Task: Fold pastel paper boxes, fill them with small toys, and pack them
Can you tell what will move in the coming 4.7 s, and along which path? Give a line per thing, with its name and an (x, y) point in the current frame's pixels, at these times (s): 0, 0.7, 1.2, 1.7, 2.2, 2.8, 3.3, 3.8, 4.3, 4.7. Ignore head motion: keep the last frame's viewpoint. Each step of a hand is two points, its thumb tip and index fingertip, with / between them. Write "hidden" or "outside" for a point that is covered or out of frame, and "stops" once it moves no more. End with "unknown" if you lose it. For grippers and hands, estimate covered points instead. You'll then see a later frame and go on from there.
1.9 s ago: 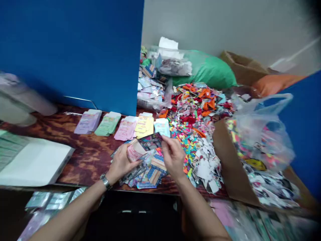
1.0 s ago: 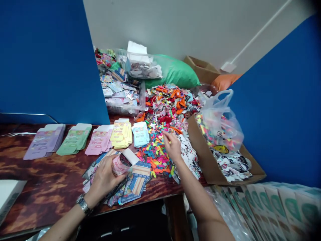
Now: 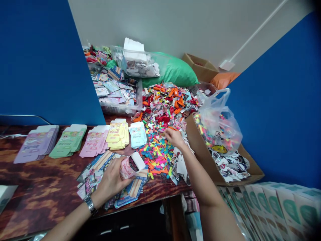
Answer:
pink paper box: (129, 167) (135, 157) (134, 159) (135, 158) (135, 160) (133, 159) (130, 170) (126, 168) (128, 167) (135, 166)
small colorful plastic toys: (165, 133) (157, 139) (139, 153) (138, 156) (138, 158) (137, 156) hidden hidden hidden hidden
left hand: (132, 174)/(128, 157) (137, 164)/(131, 147) (136, 165)/(133, 148) (136, 166)/(132, 148) (135, 167)/(132, 150) (136, 167)/(130, 146) (132, 183)/(133, 154) (133, 177)/(129, 152) (128, 174)/(123, 151) (133, 177)/(130, 152)
right hand: (165, 133)/(165, 134) (159, 140)/(158, 141) (142, 156)/(141, 157) (148, 138)/(145, 136) (153, 132)/(151, 131) (152, 155)/(148, 155) (140, 171)/(137, 173) (137, 168)/(129, 166) (135, 171)/(135, 173) (144, 168)/(145, 172)

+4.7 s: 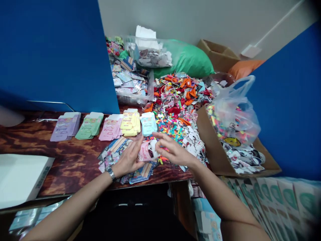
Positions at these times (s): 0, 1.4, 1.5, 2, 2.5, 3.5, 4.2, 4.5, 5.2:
pink paper box: (147, 150) (155, 152) (153, 151) (150, 151) (150, 144) (144, 146) (142, 144) stops
red toy with tag: hidden hidden (180, 110) (175, 107) (177, 115) (147, 130) (144, 136) (143, 141) (139, 140)
left hand: (146, 159)/(143, 136) (156, 161)/(155, 140) (154, 160)/(152, 139) (150, 159)/(147, 140) (153, 153)/(148, 136) (144, 149)/(143, 137) (143, 150)/(139, 134) (145, 152)/(139, 135) (146, 153)/(138, 135)

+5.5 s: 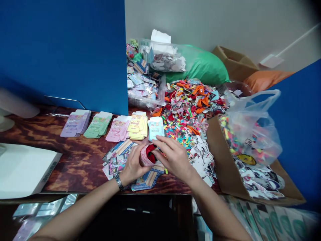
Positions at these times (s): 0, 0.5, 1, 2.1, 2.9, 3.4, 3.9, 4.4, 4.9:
pink paper box: (146, 156) (149, 154) (149, 159) (139, 157) (53, 174) stops
pink paper box: hidden hidden hidden hidden hidden (122, 125) (132, 143) (133, 151) (133, 155)
left hand: (153, 162)/(147, 144) (152, 162)/(148, 142) (154, 168)/(151, 146) (135, 166)/(131, 142) (116, 136)/(105, 122) (126, 132)/(116, 117) (131, 151)/(129, 135) (135, 159)/(131, 138) (136, 155)/(130, 135)
right hand: (159, 149)/(154, 140) (148, 164)/(151, 159) (160, 157)/(154, 150) (142, 166)/(142, 150) (133, 168)/(126, 157) (139, 161)/(133, 150) (134, 150)/(130, 144) (136, 147)/(136, 144) (137, 159)/(134, 145)

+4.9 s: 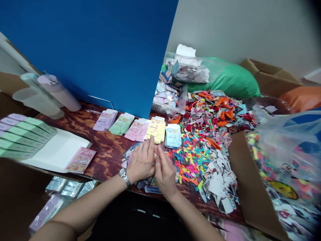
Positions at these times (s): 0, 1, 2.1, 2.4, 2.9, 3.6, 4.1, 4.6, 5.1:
pink paper box: (154, 155) (137, 150) (150, 154) (158, 156) (159, 159) (164, 163) (167, 162) (167, 160) (170, 157)
shiny card packet: hidden (149, 152) (162, 153) (164, 154) (162, 159) (168, 164) (170, 161) (170, 160) hidden
small colorful plastic toys: hidden hidden hidden hidden hidden hidden (195, 154) (194, 153) (176, 154)
left hand: (155, 157)/(153, 136) (144, 158)/(139, 141) (153, 160)/(150, 147) (157, 162)/(156, 148) (161, 168)/(159, 150) (165, 171)/(164, 153) (167, 170)/(167, 152) (167, 168)/(167, 149) (170, 164)/(171, 146)
right hand: (157, 160)/(157, 147) (151, 158)/(154, 146) (170, 154)/(161, 146) (168, 161)/(162, 153) (221, 175)/(218, 167) (203, 156)/(201, 152) (198, 154)/(196, 154) (195, 153)/(194, 154) (179, 158)/(177, 159)

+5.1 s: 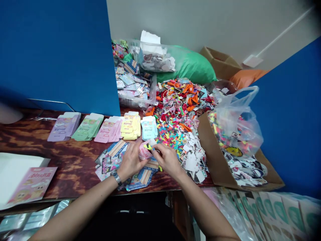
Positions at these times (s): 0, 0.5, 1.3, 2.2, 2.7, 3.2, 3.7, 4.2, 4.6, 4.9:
pink paper box: (145, 151) (144, 154) (141, 156) (142, 155) (143, 152) (142, 152) (138, 145) (133, 152) (132, 155) (128, 154)
red toy with tag: hidden hidden hidden hidden hidden (173, 112) (166, 115) (144, 143) (138, 149) (133, 147)
left hand: (146, 157)/(144, 140) (147, 160)/(143, 139) (146, 164)/(140, 140) (143, 164)/(144, 147) (144, 160)/(142, 140) (143, 161)/(141, 141) (141, 155)/(135, 135) (138, 159)/(132, 137) (137, 163)/(133, 142) (135, 161)/(130, 140)
right hand: (153, 150)/(151, 151) (152, 155)/(146, 152) (148, 154)/(144, 151) (167, 120)/(167, 117) (170, 114)/(172, 111) (173, 113)/(175, 110) (169, 116)/(167, 107) (150, 142)/(141, 135) (141, 146)/(134, 142) (134, 149)/(130, 142)

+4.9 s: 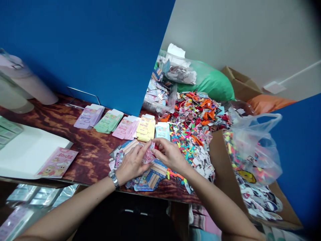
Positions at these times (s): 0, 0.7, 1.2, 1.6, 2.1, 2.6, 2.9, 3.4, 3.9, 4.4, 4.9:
pink paper box: (149, 155) (150, 153) (149, 153) (148, 157) (149, 156) (146, 155) (101, 158) (64, 170) stops
pink paper box: hidden hidden hidden hidden hidden hidden (125, 128) (125, 128) (133, 124) (144, 140) (146, 148)
red toy with tag: (153, 149) (153, 153) (151, 152) (151, 155) hidden hidden hidden hidden hidden hidden hidden
left hand: (150, 162)/(150, 141) (150, 162)/(150, 142) (150, 161)/(146, 139) (151, 166)/(150, 147) (151, 164)/(146, 139) (148, 162)/(143, 140) (108, 163)/(100, 143) (121, 141)/(114, 125) (135, 132)/(126, 119) (141, 148)/(139, 131) (145, 157)/(144, 135)
right hand: (154, 151)/(151, 144) (159, 151)/(153, 149) (157, 153)/(153, 148) (157, 158)/(150, 150) (155, 155)/(152, 151) (150, 163)/(149, 148) (142, 160)/(142, 146) (139, 160)/(135, 150) (143, 164)/(138, 154) (145, 149)/(142, 140) (150, 146)/(148, 142)

